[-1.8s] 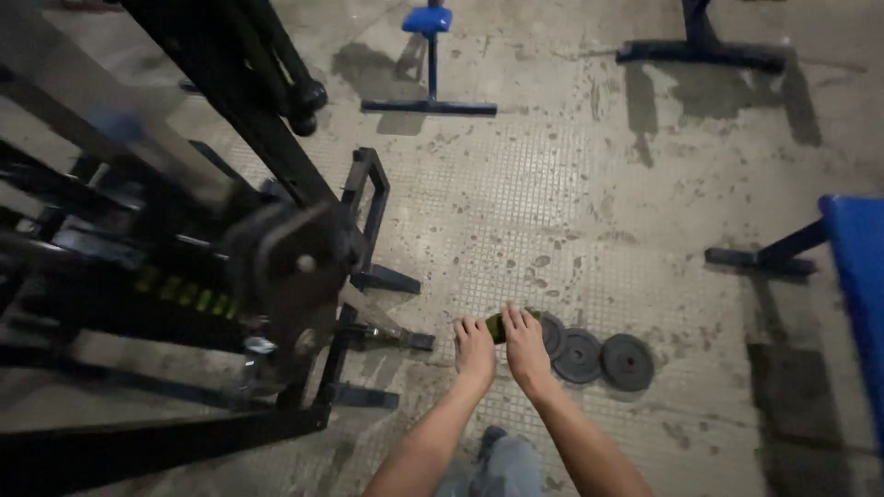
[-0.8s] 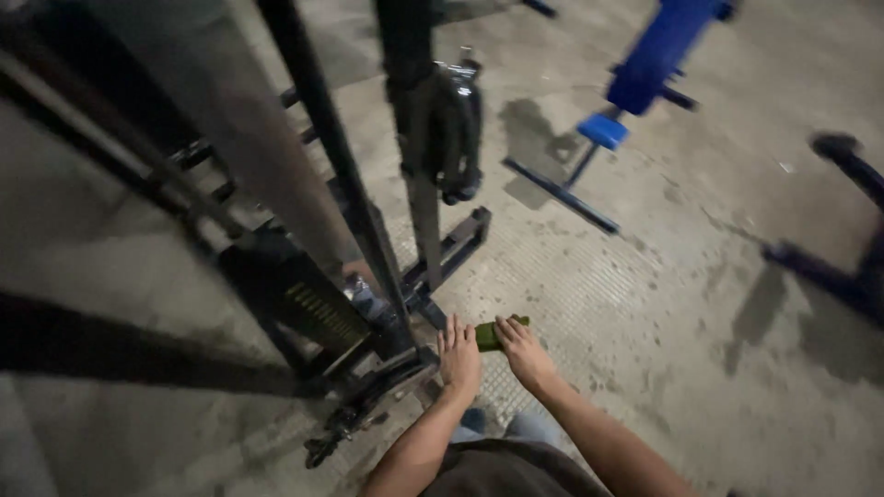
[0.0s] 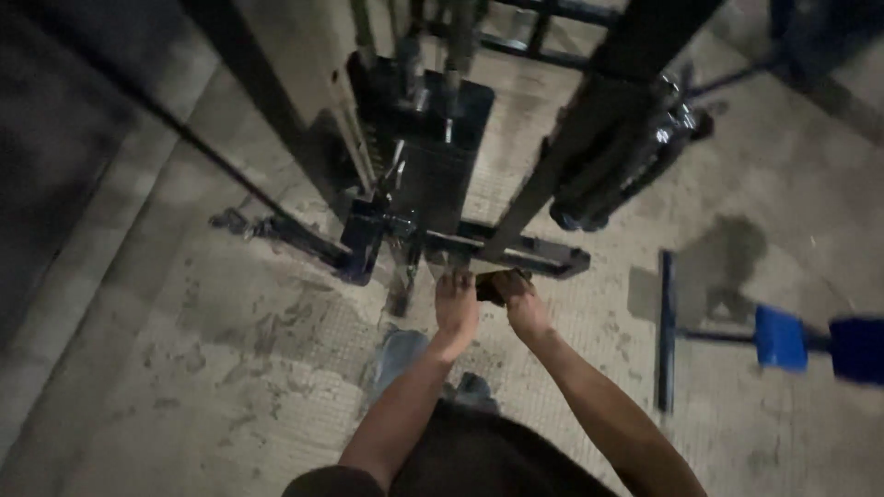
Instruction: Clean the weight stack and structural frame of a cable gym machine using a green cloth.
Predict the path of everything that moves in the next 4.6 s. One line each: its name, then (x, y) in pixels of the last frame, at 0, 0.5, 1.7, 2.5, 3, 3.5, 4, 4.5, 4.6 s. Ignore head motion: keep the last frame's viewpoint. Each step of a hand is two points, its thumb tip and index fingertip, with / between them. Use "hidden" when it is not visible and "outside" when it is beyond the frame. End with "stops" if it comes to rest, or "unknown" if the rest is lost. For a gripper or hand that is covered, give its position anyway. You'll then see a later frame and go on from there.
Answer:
green cloth: (490, 286) (454, 113) (428, 135) (425, 120) (432, 135) (440, 124) (433, 119) (437, 117) (436, 110)
left hand: (445, 286)/(447, 290) (437, 146)/(444, 103) (446, 152)/(430, 123) (431, 144)/(417, 113) (435, 157)/(426, 130) (441, 137)/(434, 112) (441, 135)/(428, 113) (429, 130)/(425, 110) (427, 126)/(422, 105)
right hand: (511, 297)/(498, 275) (488, 123)/(462, 103) (456, 114)/(442, 104) (473, 115)/(451, 102) (467, 121)/(454, 117) (475, 117)/(462, 101) (467, 119)/(457, 104) (462, 127)/(453, 122) (464, 120)/(453, 116)

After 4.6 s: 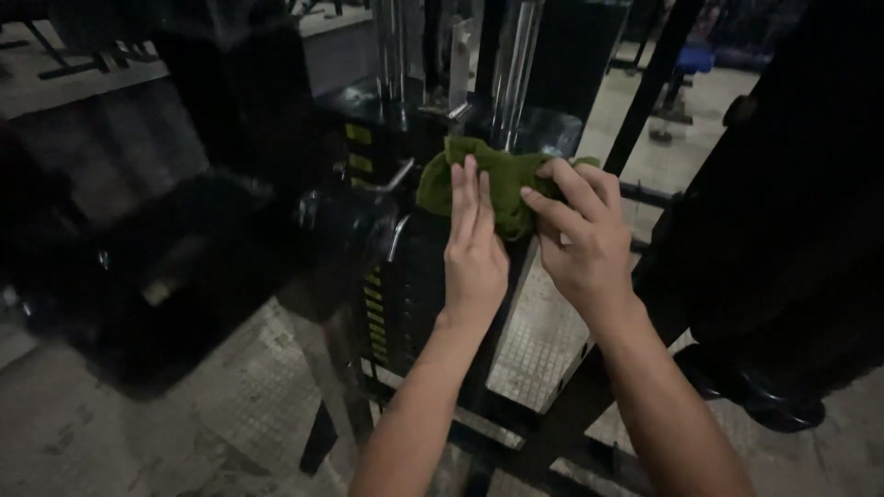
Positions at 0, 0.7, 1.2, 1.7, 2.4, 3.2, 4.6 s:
green cloth: (503, 186) (518, 183) (520, 198) (522, 174) (520, 235) (523, 256) (479, 253)
left hand: (485, 219)/(481, 168) (486, 224)/(491, 173) (493, 229)/(485, 184) (495, 224)/(471, 173) (504, 265)/(486, 209) (508, 272)/(504, 245) (475, 285)/(427, 241)
right hand: (546, 211)/(529, 193) (560, 235)/(529, 192) (571, 221)/(530, 176) (542, 198)/(507, 161) (557, 273)/(525, 225) (565, 274)/(536, 241) (504, 269)/(467, 242)

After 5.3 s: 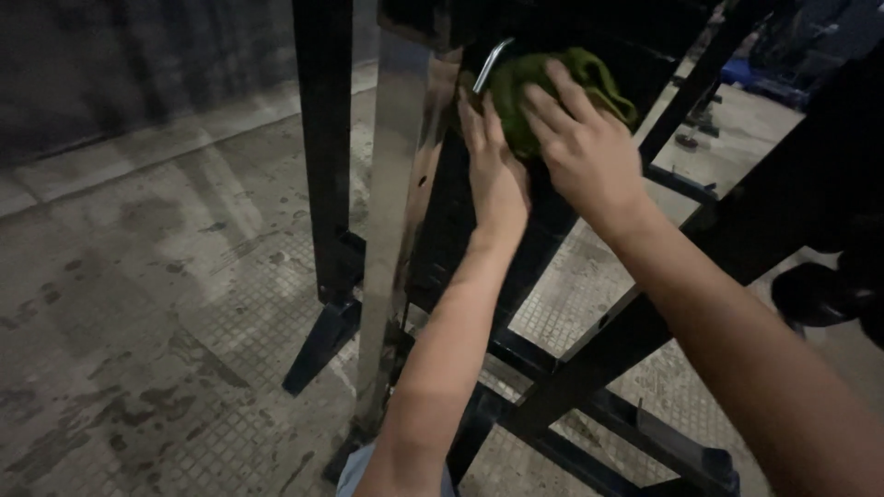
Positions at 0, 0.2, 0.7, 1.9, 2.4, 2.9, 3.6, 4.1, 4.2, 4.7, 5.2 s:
green cloth: (546, 97) (550, 119) (546, 159) (557, 200) (544, 183) (493, 145) (513, 183) (496, 150) (506, 175) (501, 181) (496, 184)
left hand: (516, 147)/(485, 93) (530, 166)/(509, 117) (524, 190)/(506, 137) (555, 253)/(537, 210) (543, 224)/(500, 185) (508, 190)/(457, 156) (488, 214)/(473, 178) (488, 192)/(455, 165) (467, 204)/(470, 176) (522, 207)/(475, 174) (466, 217)/(468, 186)
right hand: (547, 132)/(526, 101) (569, 153)/(548, 121) (568, 190)/(542, 156) (576, 221)/(553, 190) (557, 203)/(540, 178) (500, 169)/(480, 142) (530, 211)/(510, 178) (491, 180)/(475, 147) (510, 210)/(496, 180) (516, 212)/(503, 179) (501, 215)/(488, 183)

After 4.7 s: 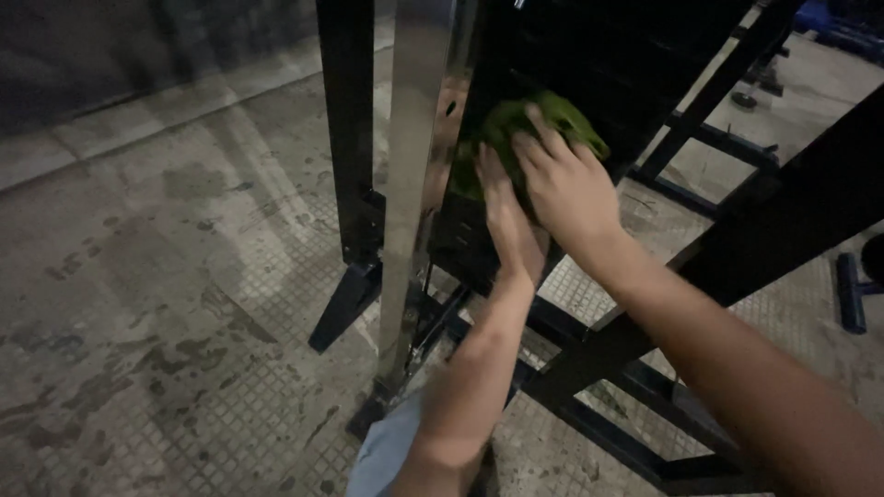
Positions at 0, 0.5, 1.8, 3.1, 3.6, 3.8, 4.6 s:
green cloth: (522, 142) (517, 146) (488, 201) (484, 225) (483, 242) (480, 230) (473, 243)
left hand: (545, 170)/(495, 134) (484, 182)/(487, 149) (470, 223)/(459, 190) (443, 237)/(449, 207) (433, 261)/(457, 226) (431, 258)/(456, 226) (440, 260)/(445, 232)
right hand: (538, 176)/(525, 140) (522, 180)/(508, 146) (498, 237)/(483, 205) (494, 257)/(479, 222) (497, 276)/(480, 239) (489, 265)/(476, 236) (492, 275)/(472, 243)

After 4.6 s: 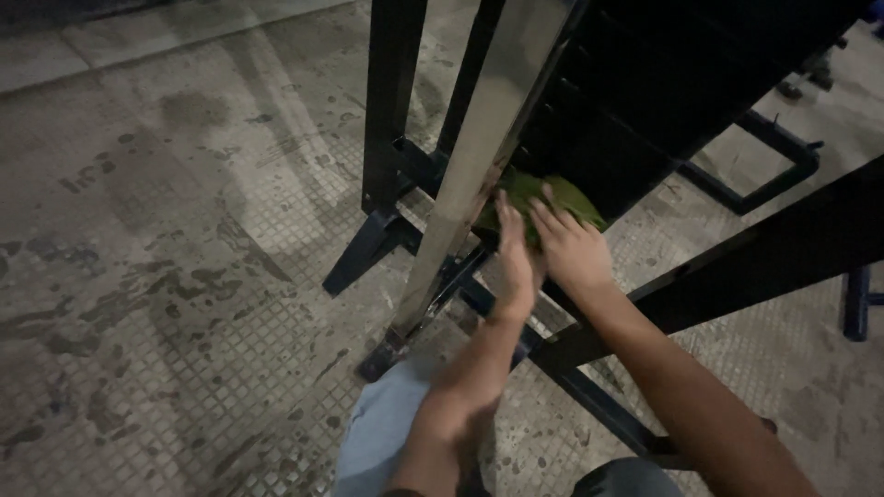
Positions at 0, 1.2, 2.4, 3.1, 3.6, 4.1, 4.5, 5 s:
green cloth: (536, 207) (544, 218) (542, 259) (685, 221) (781, 164) (818, 81) (827, 38) outside
left hand: (502, 219)/(506, 192) (535, 262)/(531, 220) (521, 267)/(509, 245) (662, 259)/(719, 231) (751, 208)/(858, 158) (770, 121)/outside (803, 81)/outside (853, 15)/outside
right hand: (550, 243)/(535, 207) (552, 252)/(536, 217) (544, 298)/(544, 267) (661, 272)/(684, 250) (742, 208)/(814, 162) (789, 128)/(831, 71) (779, 103)/(810, 54) outside

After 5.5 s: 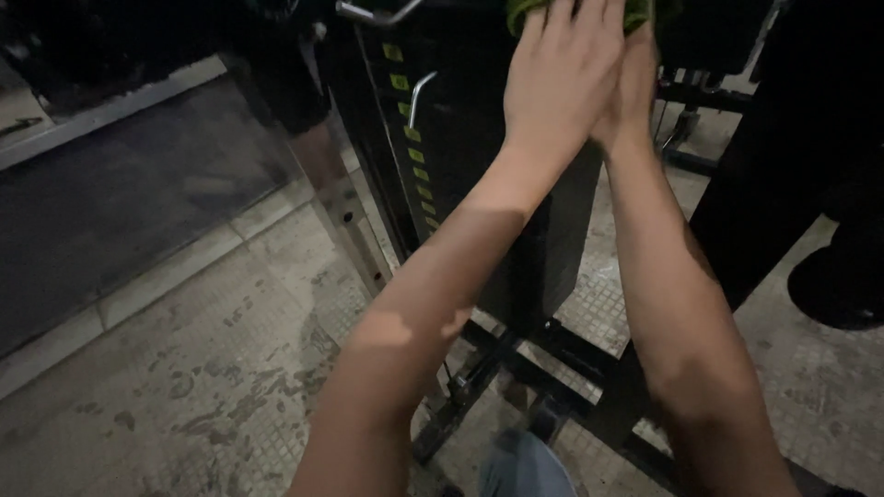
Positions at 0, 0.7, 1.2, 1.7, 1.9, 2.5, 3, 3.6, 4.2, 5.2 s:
green cloth: (587, 14) outside outside (639, 61) (616, 155) (571, 139) (584, 139) (554, 79) (605, 57) (559, 213)
left hand: (593, 38)/outside (601, 64)/outside (637, 50)/outside (625, 103)/(679, 43) (574, 181)/(614, 150) (562, 177)/(596, 125) (553, 172)/(554, 119) (552, 131)/(562, 93) (606, 132)/(612, 90) (557, 258)/(573, 215)
right hand: (560, 56)/(588, 6) (576, 86)/(599, 40) (609, 49)/(629, 8) (627, 116)/(637, 86) (621, 184)/(648, 132) (576, 187)/(593, 139) (573, 201)/(607, 140) (581, 120)/(606, 60) (573, 137)/(594, 92) (558, 236)/(579, 194)

